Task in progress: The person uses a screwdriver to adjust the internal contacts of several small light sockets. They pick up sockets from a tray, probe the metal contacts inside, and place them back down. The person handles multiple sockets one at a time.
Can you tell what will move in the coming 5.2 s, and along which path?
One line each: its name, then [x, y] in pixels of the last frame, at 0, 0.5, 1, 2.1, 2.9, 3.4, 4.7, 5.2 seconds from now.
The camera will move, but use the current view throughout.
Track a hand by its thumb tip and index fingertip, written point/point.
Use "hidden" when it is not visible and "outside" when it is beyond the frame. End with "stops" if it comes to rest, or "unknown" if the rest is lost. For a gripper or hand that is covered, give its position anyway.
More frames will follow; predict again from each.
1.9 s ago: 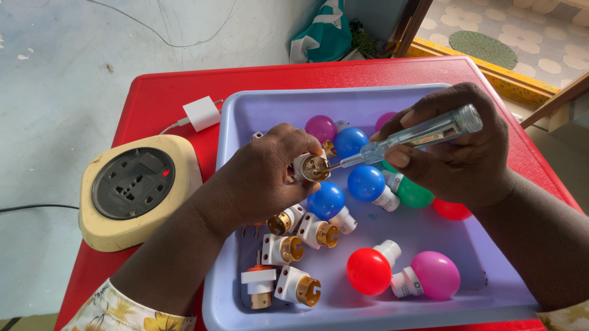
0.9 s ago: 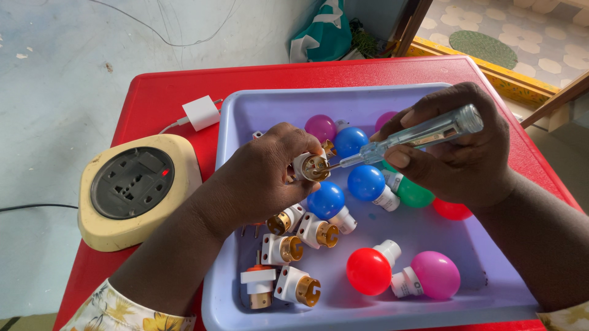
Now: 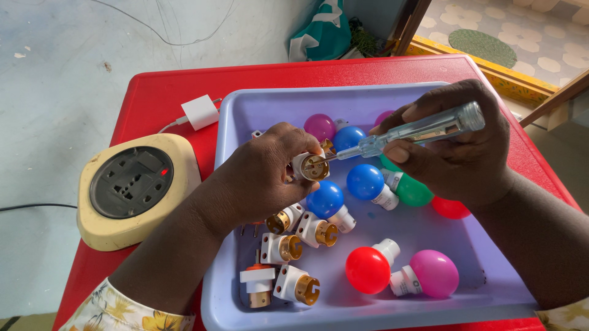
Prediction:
right hand: [393, 154]/[419, 113] [391, 152]/[419, 112] [390, 153]/[416, 113] [391, 156]/[409, 116] [388, 159]/[405, 119] [386, 160]/[403, 120] stops

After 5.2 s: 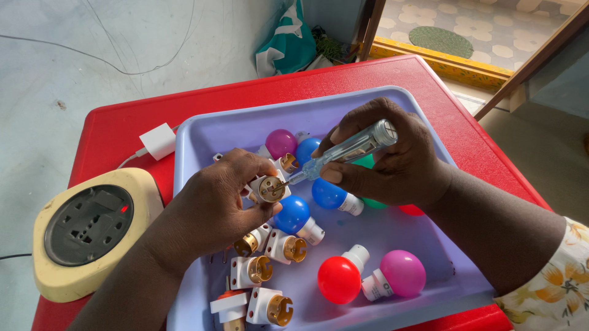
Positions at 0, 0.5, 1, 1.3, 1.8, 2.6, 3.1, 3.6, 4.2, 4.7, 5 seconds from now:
clear blue tester screwdriver: [340, 155] [342, 155] [343, 155] [342, 156] [340, 156] [336, 152] [338, 153] [339, 154] [354, 146] [343, 150] [335, 160]
left hand: [279, 211]/[274, 176] [278, 207]/[274, 174] [279, 207]/[273, 173] [280, 207]/[272, 172] [279, 209]/[273, 174] [281, 217]/[276, 177] [279, 211]/[274, 175] [281, 207]/[275, 171] [278, 214]/[273, 177] [272, 216]/[274, 178] [271, 223]/[272, 182]
right hand: [332, 175]/[340, 137] [335, 175]/[342, 137] [334, 175]/[341, 136] [333, 175]/[341, 138] [333, 174]/[341, 139] [328, 172]/[337, 134] [332, 172]/[339, 135] [331, 172]/[338, 135] [341, 161]/[357, 129] [334, 163]/[343, 130] [327, 174]/[335, 142]

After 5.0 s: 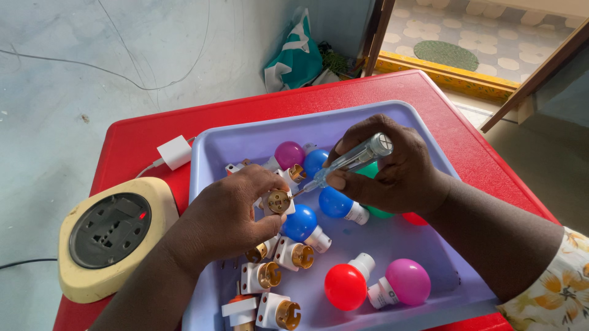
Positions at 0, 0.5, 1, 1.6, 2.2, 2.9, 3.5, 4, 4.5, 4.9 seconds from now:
clear blue tester screwdriver: [344, 165] [345, 163] [346, 160] [343, 162] [349, 155] [346, 154] [347, 154] [348, 155] [346, 155] [344, 160]
white and brass light socket: [278, 202] [276, 203] [285, 195] [295, 196] stops
white and brass light socket: hidden hidden hidden [267, 200] [273, 189] [280, 179] [278, 184] [272, 183] stops
left hand: [281, 226]/[282, 187] [282, 223]/[279, 186] [275, 190]/[278, 175] [275, 214]/[271, 175] [277, 197]/[277, 159] [287, 204]/[289, 166] [287, 205]/[291, 168] [282, 200]/[283, 163] [282, 196]/[279, 164] [285, 198]/[289, 161]
right hand: [336, 179]/[345, 149] [337, 179]/[346, 147] [336, 176]/[346, 145] [334, 178]/[343, 146] [341, 170]/[352, 139] [341, 172]/[352, 137] [344, 170]/[356, 134] [344, 174]/[355, 137] [344, 173]/[356, 137] [341, 180]/[348, 142]

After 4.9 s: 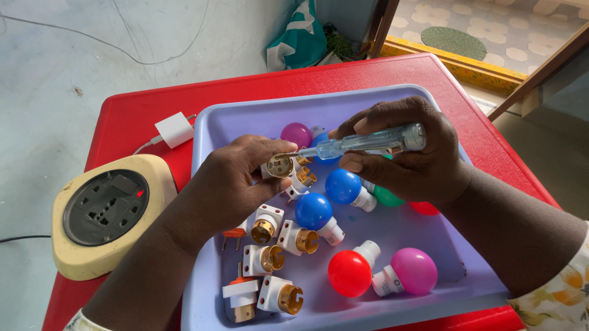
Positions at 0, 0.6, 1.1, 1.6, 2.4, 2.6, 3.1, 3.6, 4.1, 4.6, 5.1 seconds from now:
left hand: [289, 185]/[294, 147] [289, 186]/[295, 148] [289, 186]/[294, 149] [289, 186]/[295, 146] [287, 184]/[290, 144] [288, 182]/[287, 144] [288, 184]/[287, 148] [288, 184]/[284, 151] stops

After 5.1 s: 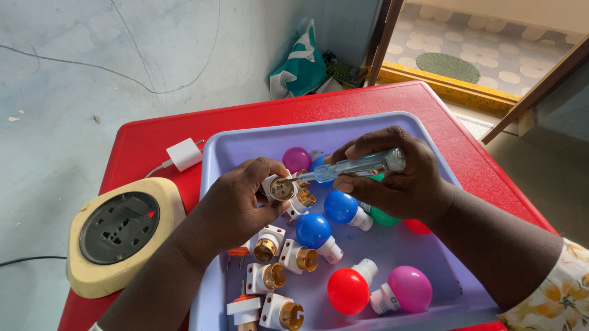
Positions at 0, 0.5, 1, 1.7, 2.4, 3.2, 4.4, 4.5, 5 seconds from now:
left hand: [289, 205]/[285, 173] [290, 207]/[286, 175] [292, 208]/[288, 178] [291, 209]/[287, 176] [291, 209]/[286, 175] [290, 210]/[285, 179] [290, 209]/[288, 174] [290, 214]/[289, 180] [291, 219]/[289, 177]

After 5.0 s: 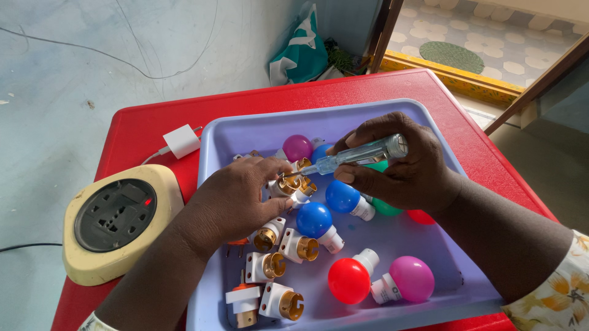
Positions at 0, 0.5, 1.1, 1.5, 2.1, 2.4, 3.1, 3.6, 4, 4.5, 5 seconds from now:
clear blue tester screwdriver: [349, 159] [350, 157] [349, 159] [351, 139] [325, 160] [321, 164] [333, 149] [337, 151] [340, 152] stops
white and brass light socket: [283, 186] [270, 193] [269, 202] stops
white and brass light socket: [300, 166] [300, 166] [300, 166] [300, 166] [290, 170] [283, 169] [275, 156] [277, 165] [277, 167] [275, 169] [285, 169]
left hand: [293, 207]/[291, 164] [284, 203]/[283, 176] [291, 206]/[301, 165] [292, 208]/[295, 168] [290, 211]/[293, 189] [294, 215]/[299, 175] [285, 183]/[291, 163] [284, 183]/[279, 145] [285, 187]/[287, 150] [278, 182]/[285, 151] [275, 181]/[291, 150]
right hand: [346, 177]/[354, 142] [347, 176]/[355, 140] [345, 177]/[354, 142] [339, 148]/[357, 124] [327, 178]/[321, 148] [330, 183]/[320, 154] [336, 169]/[334, 137] [339, 171]/[341, 138] stops

